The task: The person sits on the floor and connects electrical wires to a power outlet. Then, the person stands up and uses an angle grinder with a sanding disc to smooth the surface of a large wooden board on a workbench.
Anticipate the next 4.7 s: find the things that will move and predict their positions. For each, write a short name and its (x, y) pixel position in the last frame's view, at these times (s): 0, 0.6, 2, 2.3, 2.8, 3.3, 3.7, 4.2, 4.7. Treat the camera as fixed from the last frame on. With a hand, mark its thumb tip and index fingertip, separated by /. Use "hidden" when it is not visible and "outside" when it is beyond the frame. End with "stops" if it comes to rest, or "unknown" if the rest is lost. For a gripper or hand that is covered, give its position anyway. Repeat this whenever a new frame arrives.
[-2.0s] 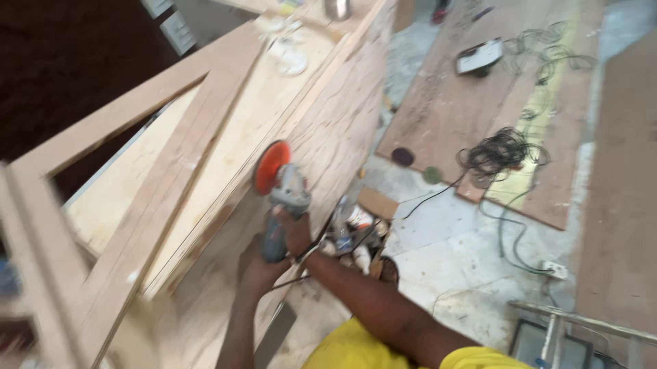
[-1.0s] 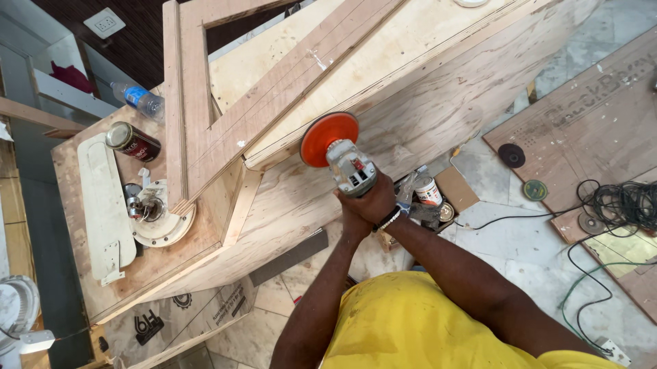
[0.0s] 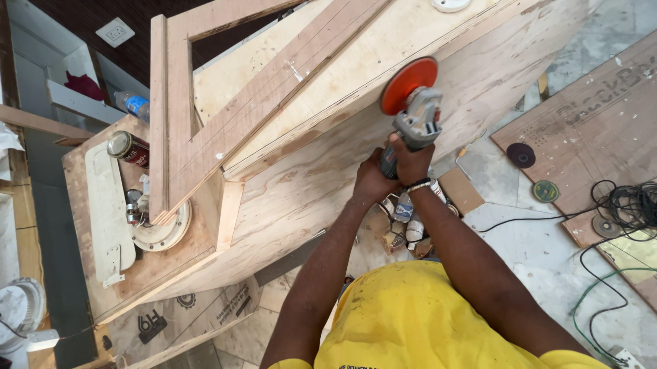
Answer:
angle grinder with orange sanding disc: (415, 117) (372, 155) (400, 148) (395, 127) (449, 91) (494, 65) (434, 125) (424, 102) (480, 73)
left hand: (406, 180)/(388, 157) (393, 205)/(379, 183) (410, 199)/(394, 176) (407, 180)/(392, 156) (453, 148)/(434, 122) (477, 129)/(453, 109) (435, 179)/(415, 157) (436, 155)/(418, 132) (478, 133)/(456, 112)
right hand: (392, 136)/(398, 135) (355, 182)/(372, 166) (383, 170)/(394, 154) (377, 153)/(390, 143) (429, 114)/(440, 102) (473, 79)/(472, 80) (414, 147)/(437, 124) (410, 125)/(422, 111) (458, 93)/(462, 92)

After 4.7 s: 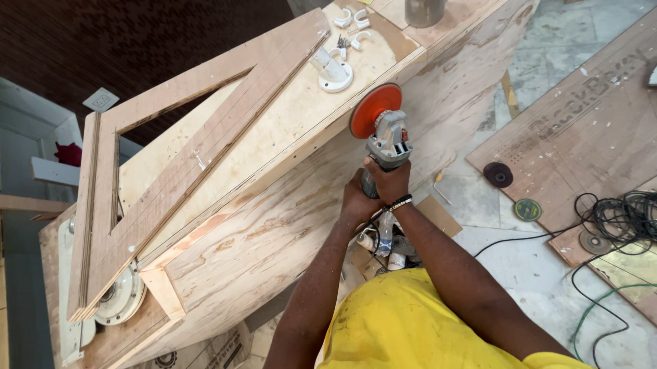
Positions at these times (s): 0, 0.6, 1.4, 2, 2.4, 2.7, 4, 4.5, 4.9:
angle grinder with orange sanding disc: (385, 138) (376, 170) (382, 138) (422, 125) (351, 168) (369, 145) (359, 167) (395, 132) (440, 92)
left hand: (391, 195)/(373, 174) (376, 229)/(360, 205) (390, 193)/(371, 167) (401, 186)/(382, 167) (371, 218)/(352, 191) (381, 201)/(362, 174) (381, 214)/(363, 192) (400, 189)/(382, 168) (421, 164)/(402, 143)
right hand: (367, 160)/(373, 156) (357, 192)/(371, 176) (361, 162)/(371, 152) (411, 135)/(407, 137) (335, 193)/(347, 178) (349, 168)/(359, 158) (347, 193)/(356, 180) (374, 154)/(382, 150) (419, 108)/(419, 111)

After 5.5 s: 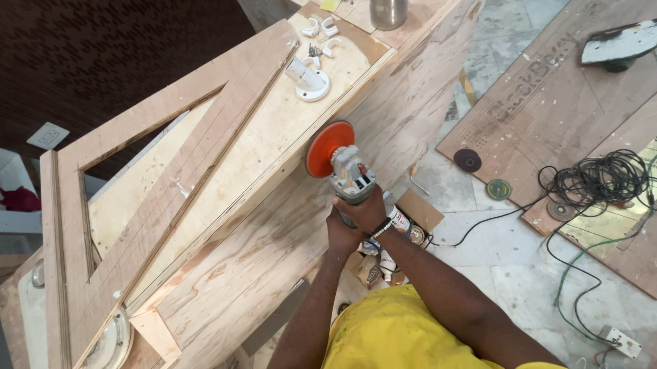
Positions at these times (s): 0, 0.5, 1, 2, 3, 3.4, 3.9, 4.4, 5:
angle grinder with orange sanding disc: (347, 173) (372, 148) (411, 105) (349, 170) (472, 54) (451, 54) (411, 83) (393, 133) (484, 48)
left hand: (373, 217)/(351, 195) (386, 196)/(363, 174) (408, 167)/(383, 150) (363, 227)/(341, 211) (457, 123)/(431, 104) (444, 126)/(414, 110) (404, 156)/(379, 138) (399, 196)/(374, 182) (470, 118)/(443, 100)
right hand: (337, 199)/(347, 181) (355, 170)/(363, 159) (395, 123)/(396, 120) (337, 193)/(344, 173) (460, 68)/(452, 74) (441, 66)/(433, 73) (397, 100)/(394, 104) (384, 145)/(380, 147) (471, 61)/(462, 68)

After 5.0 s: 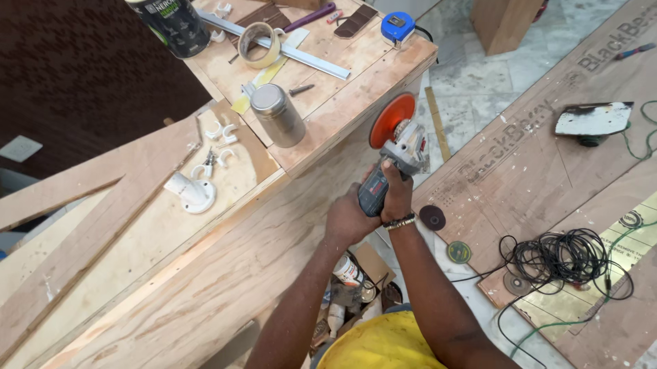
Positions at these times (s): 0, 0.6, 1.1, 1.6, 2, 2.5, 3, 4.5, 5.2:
angle grinder with orange sanding disc: (400, 150) (345, 189) (372, 156) (309, 211) (282, 251) (342, 220) (338, 190) (335, 213) (301, 223)
left hand: (383, 218)/(362, 192) (354, 242)/(333, 219) (366, 225)/(344, 201) (303, 280)/(287, 251) (275, 325)/(261, 298) (326, 296)/(316, 263) (334, 267)/(319, 244) (327, 289)/(316, 261) (287, 296)/(279, 267)
right hand: (385, 164)/(381, 164) (330, 208)/(336, 194) (355, 176)/(357, 170) (289, 233)/(297, 220) (266, 272)/(272, 261) (327, 240)/(328, 232) (325, 208)/(326, 204) (317, 237)/(323, 222) (284, 242)/(290, 232)

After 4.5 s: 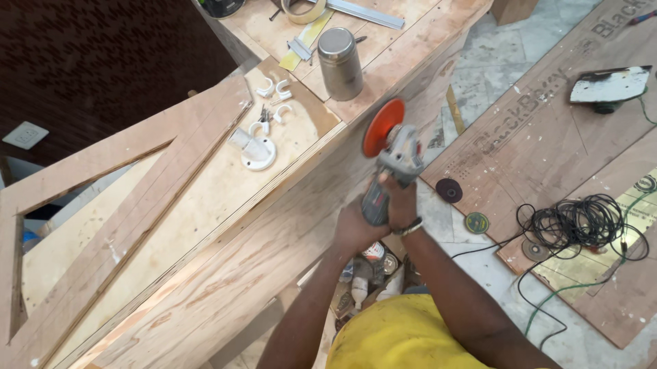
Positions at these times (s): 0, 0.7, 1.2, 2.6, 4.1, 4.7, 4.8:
angle grinder with orange sanding disc: (395, 156) (363, 166) (304, 220) (380, 158) (364, 175) (251, 263) (247, 264)
left hand: (390, 229)/(373, 206) (352, 236)/(338, 213) (296, 297)/(287, 263) (377, 223)/(362, 196) (372, 230)/(354, 204) (312, 274)/(302, 256) (307, 276)/(298, 258)
right hand: (381, 178)/(382, 166) (349, 183)/(349, 178) (283, 244)/(290, 231) (359, 182)/(365, 172) (345, 201)/(354, 189) (240, 304)/(249, 263) (235, 306)/(245, 264)

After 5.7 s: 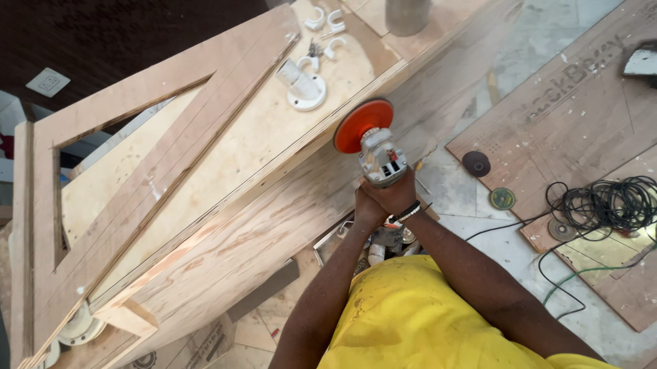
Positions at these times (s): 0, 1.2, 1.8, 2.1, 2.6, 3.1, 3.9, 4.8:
angle grinder with orange sanding disc: (378, 154) (502, 91) (544, 18) (498, 28) (448, 70) (410, 123) (493, 102) (387, 141)
left hand: (397, 196)/(391, 183) (478, 166)/(461, 141) (507, 106)/(477, 80) (473, 110)/(447, 86) (423, 148)/(403, 125) (403, 193)/(391, 171) (474, 174)/(447, 143) (385, 205)/(367, 174)
right hand: (360, 182)/(373, 166) (485, 110)/(482, 105) (530, 34)/(510, 41) (490, 41)/(475, 46) (438, 83)/(426, 86) (397, 145)/(399, 133) (498, 114)/(477, 110) (374, 163)/(375, 146)

